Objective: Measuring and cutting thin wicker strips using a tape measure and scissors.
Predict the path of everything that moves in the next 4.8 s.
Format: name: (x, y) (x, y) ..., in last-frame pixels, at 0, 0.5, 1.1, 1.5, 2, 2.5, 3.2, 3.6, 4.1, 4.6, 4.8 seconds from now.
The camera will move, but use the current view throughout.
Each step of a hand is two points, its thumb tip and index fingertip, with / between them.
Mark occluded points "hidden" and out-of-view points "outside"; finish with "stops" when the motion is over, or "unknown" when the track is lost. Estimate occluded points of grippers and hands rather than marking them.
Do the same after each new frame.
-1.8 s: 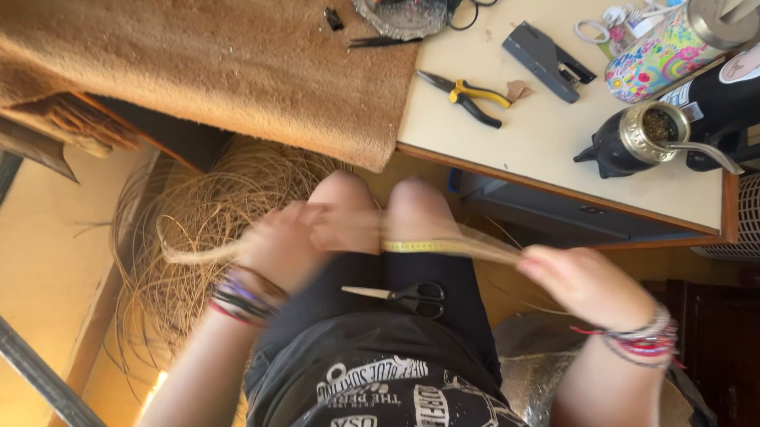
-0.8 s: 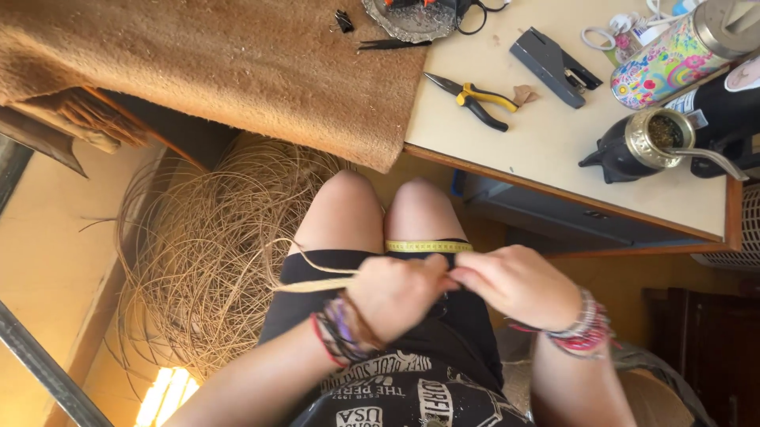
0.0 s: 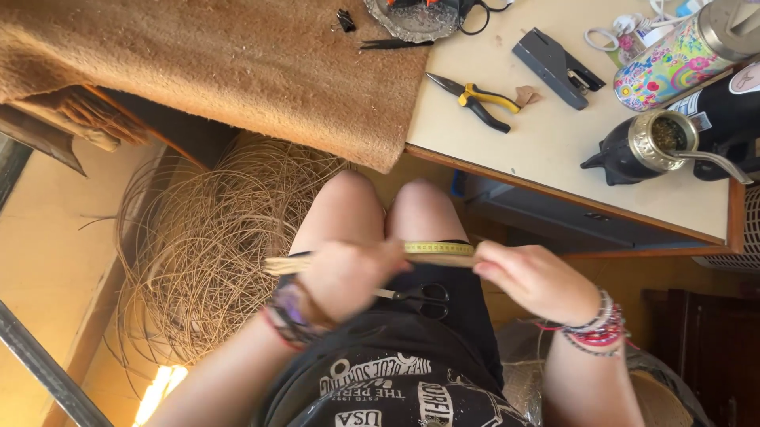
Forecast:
bundle of thin wicker strips: (374, 255) (347, 268) (357, 247) (336, 284) (363, 208) (387, 235) (403, 271) (396, 234) (377, 208) (390, 246) (356, 241)
black-handled scissors: (406, 298) (406, 298) (406, 298) (406, 298) (401, 290) (452, 255) (444, 262) (449, 263) (404, 287) stops
thin wicker strip: hidden hidden hidden hidden (483, 240) (509, 244) hidden hidden (433, 238) (438, 243) (410, 217)
left hand: (405, 265)/(395, 262) (443, 290)/(413, 242) (337, 254)/(328, 249) (432, 256)/(424, 245) (364, 217)/(367, 238) (381, 246)/(378, 259) (403, 278)/(395, 295) (397, 247)/(401, 270) (378, 224)/(384, 247) (389, 250)/(388, 272) (346, 251)/(338, 252)
right hand: (485, 268)/(466, 258) (453, 274)/(437, 269) (502, 266)/(483, 256) (444, 243)/(439, 230) (428, 307)/(417, 284) (445, 300)/(430, 273) (440, 293)/(427, 286) (439, 301)/(430, 280) (426, 309)/(418, 276) (421, 256)/(416, 262) (420, 255)/(410, 254)

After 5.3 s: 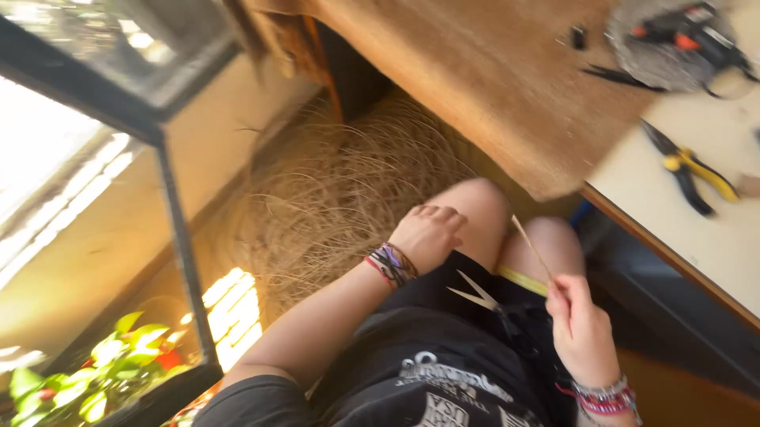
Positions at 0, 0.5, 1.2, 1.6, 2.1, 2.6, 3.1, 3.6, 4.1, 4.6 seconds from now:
yellow tape measure: (522, 280) (540, 289) (526, 278) (480, 279) (469, 270) (486, 265) (483, 283) (514, 300) (503, 307) (543, 326)
thin wicker strip: (534, 251) (550, 272) (530, 280) (475, 277) (465, 262) (484, 258) (475, 276) (506, 292) (493, 309) (541, 318)
left hand: (459, 241)/(462, 220) (520, 291)/(532, 277) (485, 238)/(465, 233) (476, 292)/(477, 274) (453, 262)/(452, 242) (437, 215)/(436, 208) (415, 209)/(398, 183) (484, 276)/(471, 268) (454, 264)/(447, 246) (502, 295)/(486, 289)
right hand: (553, 294)/(551, 285) (566, 302)/(570, 302) (591, 353)/(588, 355) (502, 310)/(499, 311) (492, 298)/(491, 298) (545, 313)/(535, 304) (554, 333)/(544, 330) (562, 330)/(552, 326) (589, 370)/(582, 368) (604, 369)/(596, 365)

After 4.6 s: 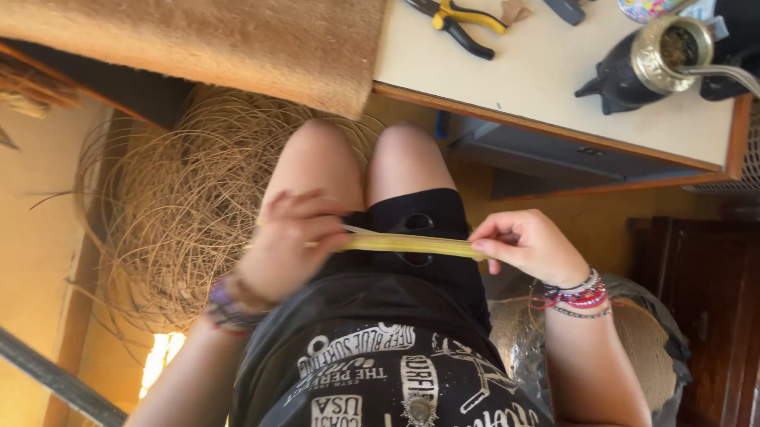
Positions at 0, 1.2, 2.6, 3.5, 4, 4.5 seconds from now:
yellow tape measure: (406, 243) (428, 244) (377, 241) stops
thin wicker strip: (404, 236) (365, 232) (323, 245) (365, 191) (429, 246) (363, 195)
left hand: (354, 239)/(341, 240) (359, 238)/(346, 242) (411, 202)/(417, 218) (305, 139)/(323, 137) (450, 246)/(431, 199) (315, 204)/(305, 186)
right hand: (476, 247)/(470, 247) (504, 244)/(496, 240) (424, 204)/(414, 210) (427, 226)/(418, 245) (450, 237)/(445, 244) (520, 219)/(509, 233)

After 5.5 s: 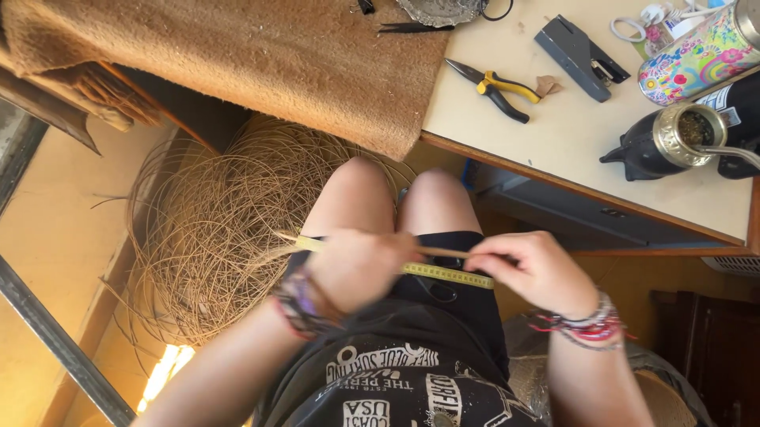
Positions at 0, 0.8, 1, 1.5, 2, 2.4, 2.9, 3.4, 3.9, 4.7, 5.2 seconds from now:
yellow tape measure: (427, 270) (427, 270) (427, 270) (368, 258) (373, 252) (451, 267) (459, 272) (455, 263) (454, 251) (441, 236) (458, 219)
thin wicker strip: (427, 250) (402, 232) (379, 227) (291, 187) (319, 184) (374, 169) (394, 188) (395, 180) (395, 186) (361, 200) (358, 187)
left hand: (412, 258)/(399, 248) (391, 237)/(382, 238) (369, 231)/(361, 230) (325, 252)/(321, 236) (387, 251)/(378, 250) (430, 268)/(435, 262) (426, 270)/(433, 267) (430, 272)/(418, 267) (437, 254)/(430, 243) (412, 221)/(409, 229) (357, 188)/(348, 189)
right hand: (474, 257)/(467, 264) (442, 233)/(430, 233) (416, 227)/(410, 226) (376, 207)/(374, 207) (426, 233)/(422, 231) (508, 253)/(503, 252) (506, 264)/(507, 268) (497, 254)/(496, 256) (467, 246)/(465, 249) (472, 254)/(464, 247) (519, 257)/(514, 257)

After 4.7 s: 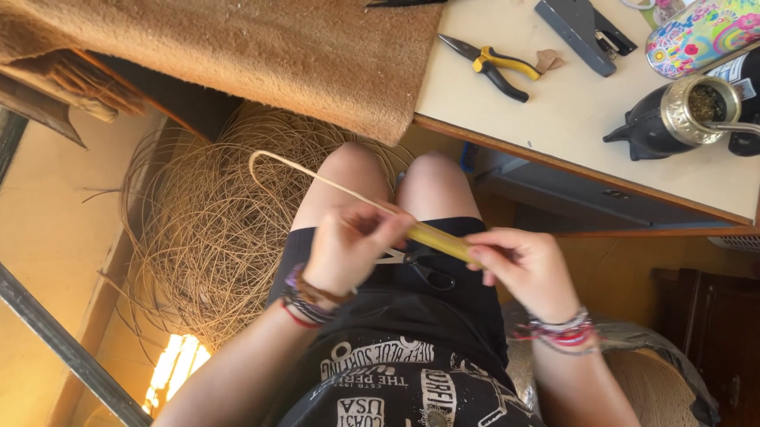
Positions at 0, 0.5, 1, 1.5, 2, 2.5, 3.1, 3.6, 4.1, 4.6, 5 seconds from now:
black-handled scissors: (412, 260) (412, 260) (412, 260) (412, 260) (412, 260) (412, 260) (412, 260) (418, 264) (423, 268) (440, 258) (439, 255)
yellow tape measure: (439, 241) (457, 218) (454, 242) (466, 242) (475, 231) (489, 231) (452, 247) (458, 225) stops
thin wicker strip: (356, 196) (353, 180) (354, 192) (320, 204) (303, 187) (294, 195) (346, 229) (313, 277) (294, 291) (276, 297) (277, 300)
left hand: (410, 217)/(407, 225) (353, 181)/(343, 182) (444, 236)/(434, 232) (416, 232)/(405, 232) (390, 218)/(381, 215) (378, 215)/(370, 216) (440, 250)/(429, 242) (423, 241)/(418, 245) (402, 222)/(404, 223) (414, 229)/(420, 239) (422, 238)/(421, 255)
right hand: (473, 249)/(464, 242) (521, 249)/(516, 248) (465, 242)/(458, 239) (495, 254)/(486, 247) (513, 256)/(505, 255) (519, 257)/(512, 255) (452, 250)/(453, 248) (432, 243)/(433, 242) (449, 282)/(436, 253) (430, 307)/(426, 267) (421, 290)/(428, 268)

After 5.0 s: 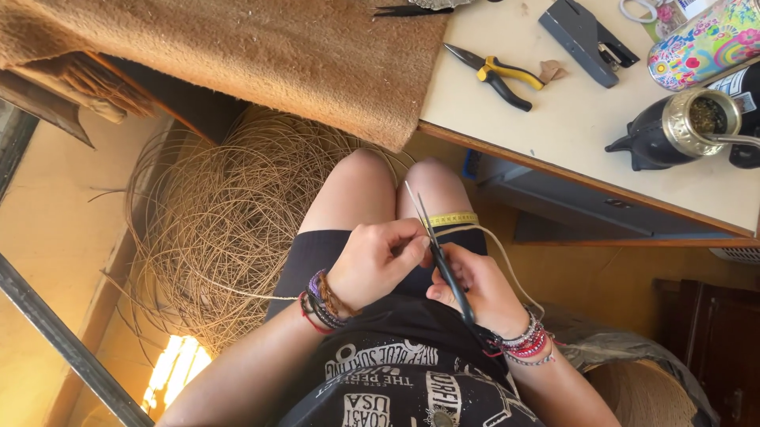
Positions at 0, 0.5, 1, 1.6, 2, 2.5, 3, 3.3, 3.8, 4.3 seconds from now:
black-handled scissors: (439, 257) (441, 270) (426, 265) (416, 279) (400, 263) (421, 279) stops
thin wicker strip: (279, 298) (379, 207) (432, 229) (435, 221) (410, 187) (369, 141) (445, 208) (450, 222) (395, 218) (438, 242)
thin wicker strip: (507, 259) (436, 236) hidden hidden hidden (477, 194) (473, 209) (456, 225) (404, 218) (463, 246)
left hand: (423, 240)/(422, 257) (393, 212)/(394, 237) (434, 234)/(422, 255) (438, 229)/(424, 253) (412, 193)/(409, 193) (443, 185)/(450, 183) (452, 200)/(459, 196) (456, 213)/(464, 206) (300, 161)/(294, 148) (414, 238)/(413, 236)
right hand: (422, 293)/(429, 271) (426, 309)/(426, 273) (433, 268)/(437, 247) (432, 245)/(451, 213) (396, 275)/(399, 262) (486, 224)/(471, 223) (482, 238)/(459, 235) (464, 247)/(444, 254) (515, 268)/(506, 279) (531, 274)/(520, 275)

